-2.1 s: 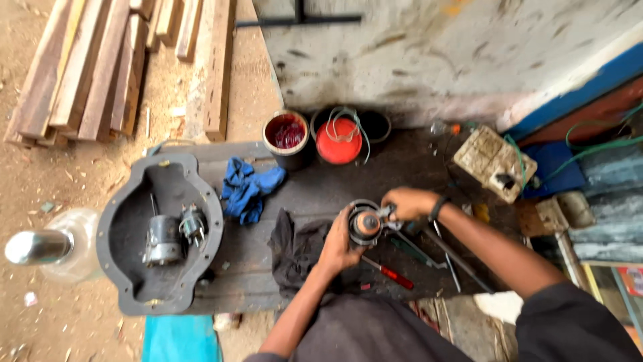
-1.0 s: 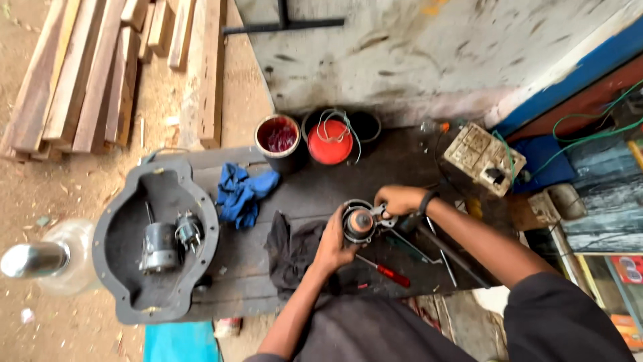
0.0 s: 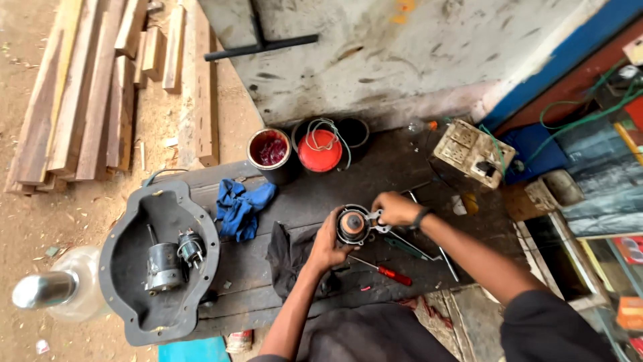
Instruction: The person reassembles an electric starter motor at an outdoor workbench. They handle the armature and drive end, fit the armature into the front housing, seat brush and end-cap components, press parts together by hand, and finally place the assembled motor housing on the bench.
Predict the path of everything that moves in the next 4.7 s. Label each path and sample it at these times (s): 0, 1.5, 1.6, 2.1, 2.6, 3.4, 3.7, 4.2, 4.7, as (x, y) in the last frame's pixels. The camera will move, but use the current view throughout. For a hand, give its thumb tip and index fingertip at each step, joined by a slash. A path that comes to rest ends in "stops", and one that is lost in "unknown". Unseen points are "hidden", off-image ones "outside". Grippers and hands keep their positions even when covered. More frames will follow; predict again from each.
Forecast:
black solenoid with terminal studs: (190, 248) (186, 245) (193, 244) (187, 244) (137, 268) (152, 305) (150, 310) (150, 311) (152, 300)
left hand: (357, 248)/(342, 207) (186, 239)/(177, 244) (196, 232)/(184, 241) (192, 236)/(178, 241) (123, 278)/(152, 253) (143, 310)/(152, 288) (139, 315)/(149, 292) (137, 315)/(145, 291) (151, 311)/(147, 287)
right hand: (380, 225)/(374, 218) (361, 290)/(358, 285) (363, 288)/(359, 283) (364, 280)/(361, 275) (269, 277)/(266, 268) (192, 262)/(192, 251) (196, 266)/(195, 258) (191, 290)/(190, 276) (185, 284)/(191, 273)

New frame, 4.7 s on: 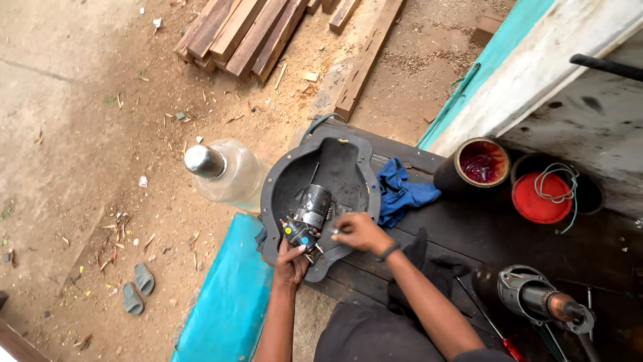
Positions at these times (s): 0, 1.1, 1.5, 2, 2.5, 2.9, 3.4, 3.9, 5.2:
black solenoid with terminal studs: (300, 236) (337, 205) (343, 207) (344, 209) (344, 210) (339, 210) stops
small silver cylindrical plunger: (338, 232) outside (603, 337) (587, 324) (589, 323) (616, 338) (498, 303) (434, 251) (443, 245)
left hand: (303, 249)/(302, 223) (353, 219)/(335, 204) (358, 222)/(338, 204) (361, 223)/(342, 207) (361, 222)/(341, 206) (372, 239)/(365, 224) (494, 311)/(494, 296) (425, 259)/(426, 278) (432, 249)/(429, 272)
right hand: (334, 242)/(339, 233) outside (591, 332)/(607, 323) (581, 322)/(595, 314) (579, 318)/(593, 312) (617, 336)/(631, 331) (513, 313)/(509, 293) (489, 197)/(492, 191) (455, 301)/(463, 253)

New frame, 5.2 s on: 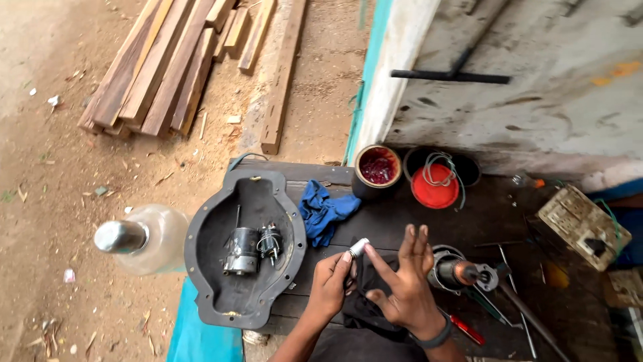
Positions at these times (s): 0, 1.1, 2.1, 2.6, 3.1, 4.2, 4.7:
small silver cylindrical plunger: (358, 247) (378, 255) (387, 242) (390, 249) (395, 243) (413, 251) (414, 248)
left hand: (348, 254)/(353, 276) (369, 274)/(366, 275) (361, 267)/(368, 251) (366, 268)/(376, 249) (366, 264)/(377, 237) (385, 251)/(396, 236) (377, 272)/(399, 240)
right hand: (368, 297)/(367, 250) (380, 309)/(378, 254) (376, 312)/(392, 248) (385, 306)/(400, 244) (388, 311)/(399, 245) (464, 295)/(416, 231) (439, 323)/(427, 245)

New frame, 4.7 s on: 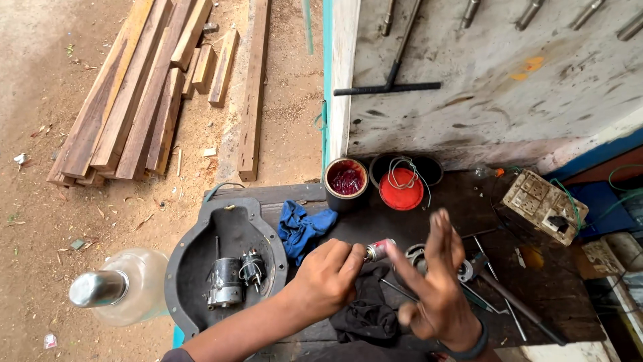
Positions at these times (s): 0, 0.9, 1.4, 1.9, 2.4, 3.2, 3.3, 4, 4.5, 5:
small silver cylindrical plunger: (378, 250) (387, 242) (389, 241) (389, 247) (400, 255) (408, 241) (401, 246) (406, 261) (397, 240) (402, 247)
left hand: (348, 279)/(362, 245) (362, 267)/(372, 251) (375, 260)/(374, 259) (376, 265)/(372, 268) (371, 262)/(375, 244) (375, 247)/(382, 229) (372, 248)/(381, 229) (379, 258)/(389, 247) (366, 257)/(379, 242) (376, 265)/(389, 250)
right hand: (402, 317)/(385, 245) (388, 311)/(396, 241) (384, 312)/(397, 244) (404, 315)/(402, 243) (406, 342)/(395, 255) (401, 312)/(410, 235) (417, 312)/(413, 231) (439, 223)/(387, 254) (428, 305)/(417, 245) (478, 283)/(406, 240)

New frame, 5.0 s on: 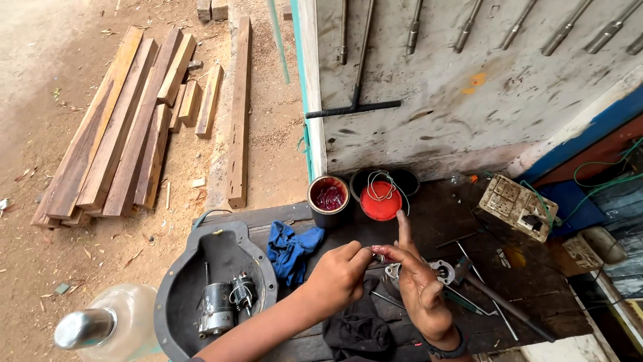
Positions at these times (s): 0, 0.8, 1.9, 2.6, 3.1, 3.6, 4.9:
small silver cylindrical plunger: (381, 254) (385, 248) (388, 248) (395, 267) (397, 269) (389, 257) (345, 315)
left hand: (358, 275)/(368, 258) (369, 260)/(367, 255) (378, 265)/(371, 270) (374, 287)/(375, 280) (382, 284)/(380, 281) (377, 263)/(371, 276) (325, 316)/(336, 342)
right hand: (446, 279)/(381, 246) (390, 307)/(390, 250) (387, 309)/(387, 249) (410, 334)/(394, 264) (426, 327)/(412, 258) (401, 320)/(400, 257) (366, 327)/(366, 273)

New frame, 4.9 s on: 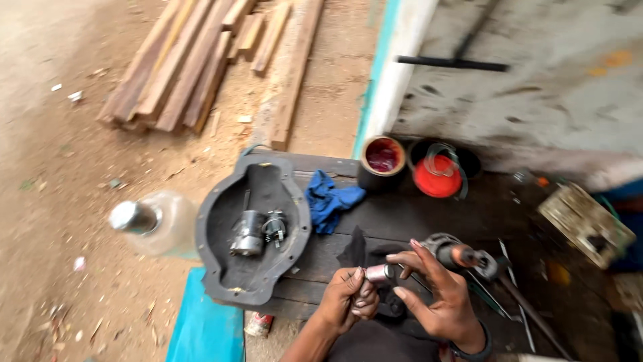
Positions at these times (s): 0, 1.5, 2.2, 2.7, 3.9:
starter drive housing with copper armature: (449, 253) (449, 253) (456, 256) (451, 262) (453, 268)
small silver cylindrical plunger: (377, 273) (519, 309) (500, 265) (493, 266) (501, 272)
left hand: (358, 268)/(362, 294) (502, 292)/(496, 321) (466, 282)/(443, 241) (463, 284)/(452, 240) (463, 279)/(454, 246)
right hand: (400, 289)/(417, 238) (520, 321)/(521, 303) (499, 268)/(501, 257) (488, 268)/(492, 257) (494, 273)/(497, 262)

